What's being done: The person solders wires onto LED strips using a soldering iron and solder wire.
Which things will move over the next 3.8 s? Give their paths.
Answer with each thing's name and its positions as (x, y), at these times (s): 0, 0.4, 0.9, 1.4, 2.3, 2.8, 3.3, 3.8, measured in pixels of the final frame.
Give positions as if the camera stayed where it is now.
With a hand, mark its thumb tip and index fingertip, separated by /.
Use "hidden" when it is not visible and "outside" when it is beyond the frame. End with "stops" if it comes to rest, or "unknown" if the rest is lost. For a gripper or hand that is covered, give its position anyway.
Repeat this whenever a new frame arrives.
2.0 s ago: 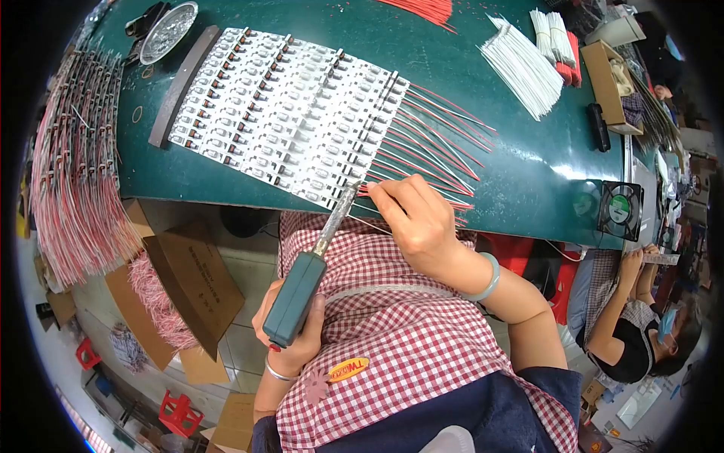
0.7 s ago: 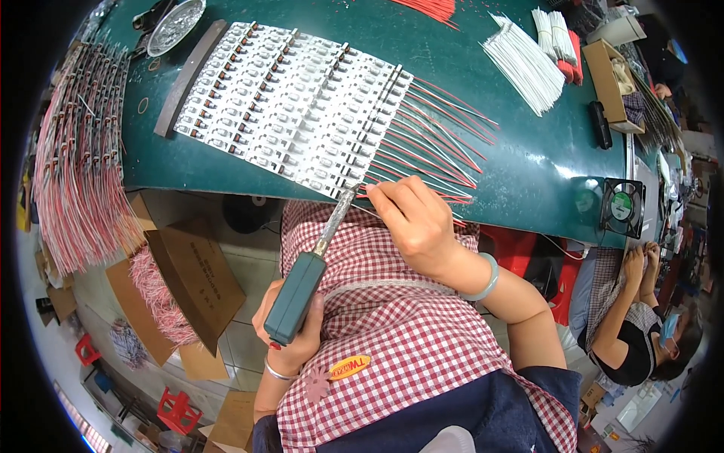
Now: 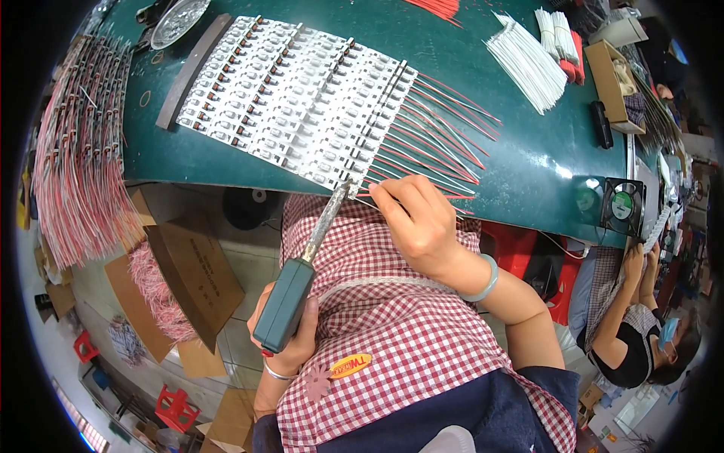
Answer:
dark green soldering gun: (291, 288) (300, 287) (287, 293) (260, 288) (267, 282) (273, 273) stops
few thin red wires: (371, 194) (370, 198) (368, 198) (325, 183) (314, 176) (317, 174) (322, 174) (325, 172)
left hand: (310, 301)/(297, 287) (313, 303)/(303, 289) (307, 304)/(297, 292) (283, 301)/(262, 279) (287, 293)/(273, 280) (289, 288)/(278, 277) (290, 292)/(278, 279) (288, 289)/(274, 274)
right hand: (387, 204)/(377, 185) (383, 208)/(374, 191) (381, 208)/(372, 190) (349, 202)/(333, 176) (343, 192)/(320, 173) (338, 193)/(324, 167) (340, 185)/(328, 172) (342, 177)/(336, 160)

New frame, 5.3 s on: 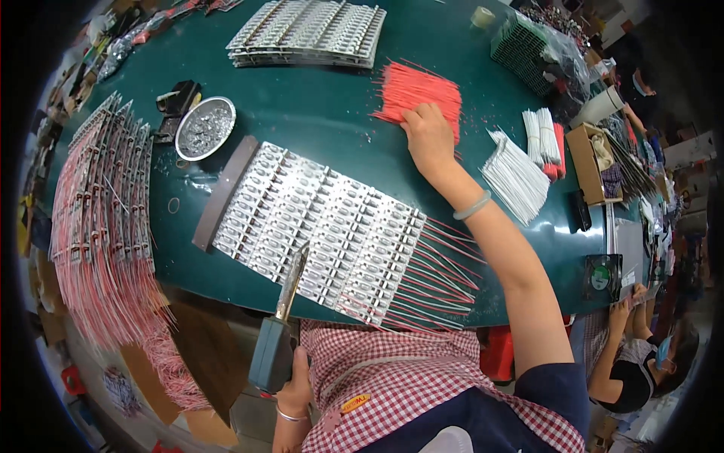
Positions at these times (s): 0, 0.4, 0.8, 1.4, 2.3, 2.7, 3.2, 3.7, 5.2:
dark green soldering gun: (275, 337) (282, 328) (285, 331) (282, 300) (334, 260) (335, 261) (318, 275) (330, 273) (326, 285)
small bunch of red wires: hidden (412, 111) (399, 138) (429, 201) (427, 213) (428, 214) (428, 218) (425, 222) (422, 230)
left hand: (295, 348)/(280, 334) (304, 341)/(288, 327) (306, 345)/(292, 329) (304, 324)/(281, 300) (348, 285)/(336, 276) (351, 283)/(341, 276) (338, 294)/(324, 284) (344, 294)/(332, 284) (341, 304)/(330, 294)
right hand: (403, 124)/(403, 114) (417, 117)/(412, 113) (407, 168)/(404, 167) (409, 203)/(397, 194) (404, 222)/(394, 200) (403, 223)/(394, 200) (400, 229)/(396, 206) (401, 231)/(391, 207) (393, 238)/(389, 217)

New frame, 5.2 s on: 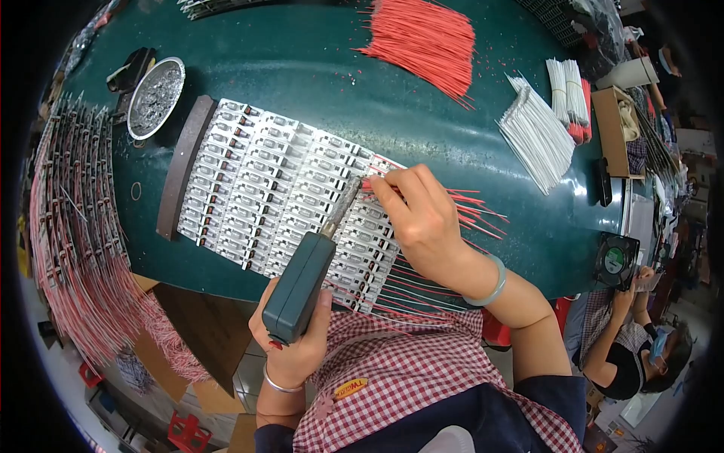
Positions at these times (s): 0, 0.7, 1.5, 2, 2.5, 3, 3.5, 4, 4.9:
dark green soldering gun: (305, 270) (293, 284) (293, 288) (293, 295) (301, 290) (293, 294) (297, 292) (300, 291) (289, 305)
small bunch of red wires: (424, 197) (422, 207) (420, 208) (416, 217) (413, 217) (413, 219) (412, 219) (412, 218) (410, 230)
left hand: (324, 292)/(311, 280) (314, 304)/(297, 288) (316, 308)/(302, 295) (312, 314)/(297, 300) (316, 313)/(304, 301) (311, 315)/(298, 301) (315, 313)/(304, 302) (315, 312)/(303, 301) (306, 323)/(292, 310)
right hand: (387, 205)/(381, 180) (385, 215)/(379, 189) (382, 216)/(377, 189) (387, 226)/(369, 198) (377, 222)/(372, 201) (380, 224)/(371, 202) (385, 223)/(367, 199) (383, 224)/(368, 200) (380, 236)/(367, 211)

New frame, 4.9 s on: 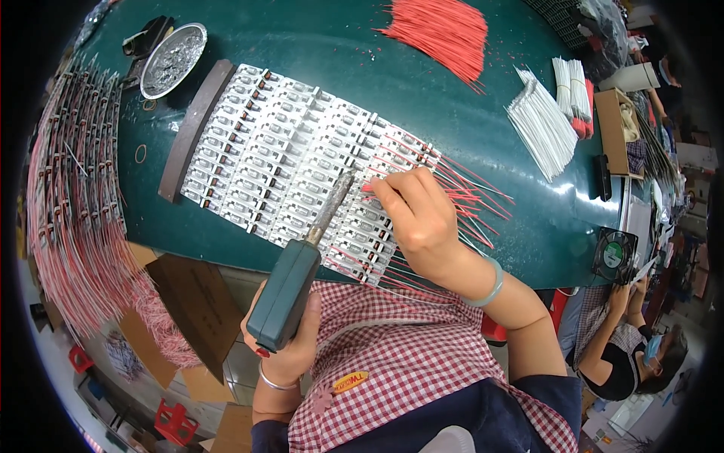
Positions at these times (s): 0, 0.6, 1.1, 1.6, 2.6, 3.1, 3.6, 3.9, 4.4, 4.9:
dark green soldering gun: (292, 275) (298, 272) (289, 286) (298, 283) (284, 293) (270, 290) (286, 294) (293, 289) (284, 296) (283, 301)
small bunch of red wires: (421, 203) (419, 201) (418, 213) (414, 213) (420, 223) (456, 243) (361, 208) (361, 207) (362, 207) (357, 213)
left hand: (309, 296)/(295, 281) (315, 295)/(304, 282) (309, 302)/(293, 286) (313, 308)/(302, 292) (306, 312)/(291, 297) (294, 310)/(273, 289) (306, 311)/(291, 298) (311, 312)/(298, 298) (307, 316)/(294, 302) (302, 320)/(289, 307)
right hand: (390, 209)/(379, 181) (388, 207)/(375, 178) (385, 218)/(378, 191) (390, 215)/(370, 190) (389, 223)/(383, 198) (475, 256)/(471, 230) (378, 226)/(368, 205) (378, 222)/(367, 201) (376, 225)/(367, 199) (374, 234)/(365, 211)

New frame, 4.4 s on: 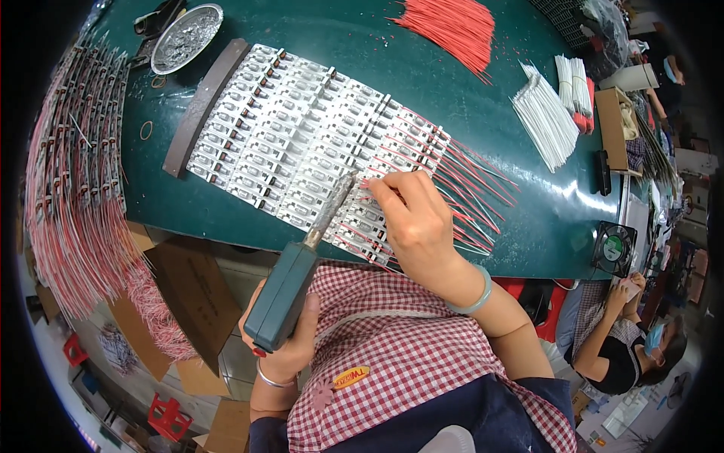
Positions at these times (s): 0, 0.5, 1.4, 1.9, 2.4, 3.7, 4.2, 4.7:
dark green soldering gun: (288, 277) (287, 283) (294, 281) (283, 290) (289, 290) (292, 288) (281, 298) (288, 298)
small bunch of red wires: (371, 187) (366, 193) (364, 196) (362, 203) (359, 203) (358, 204) (359, 205) (355, 211)
left hand: (311, 298)/(298, 284) (306, 303)/(293, 289) (311, 303)/(301, 293) (304, 310)/(289, 296) (307, 310)/(297, 300) (310, 309)/(297, 297) (302, 314)/(287, 299) (306, 318)/(295, 306)
right hand: (385, 205)/(377, 179) (383, 214)/(375, 190) (377, 216)/(369, 192) (376, 223)/(368, 199) (376, 224)/(365, 201) (374, 222)/(367, 201) (374, 224)/(367, 204) (371, 230)/(362, 210)

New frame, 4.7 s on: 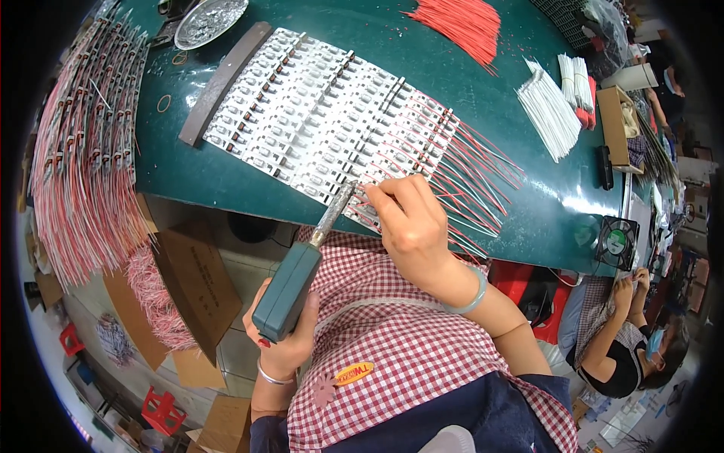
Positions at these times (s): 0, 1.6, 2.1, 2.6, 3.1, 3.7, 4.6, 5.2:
dark green soldering gun: (294, 275) (233, 217) (228, 184) (251, 182) (259, 196) (326, 176) (372, 174) (370, 176)
white LED strip panel: (330, 127) (322, 133) (340, 141) stops
small bunch of white wires: hidden hidden hidden (530, 116) (532, 80) (486, 126) (475, 126) (474, 127)
left hand: (312, 297)/(301, 284) (267, 230)/(257, 213) (258, 198)/(249, 181) (288, 205)/(263, 180) (308, 224)/(275, 180) (349, 210)/(323, 171) (384, 200)/(372, 189) (381, 205)/(371, 189)
right hand: (381, 209)/(373, 187) (368, 183)/(351, 159) (503, 118)/(512, 97) (529, 125)/(528, 112) (504, 117)/(503, 114) (453, 135)/(444, 107) (444, 141)/(440, 111) (444, 141)/(440, 111)

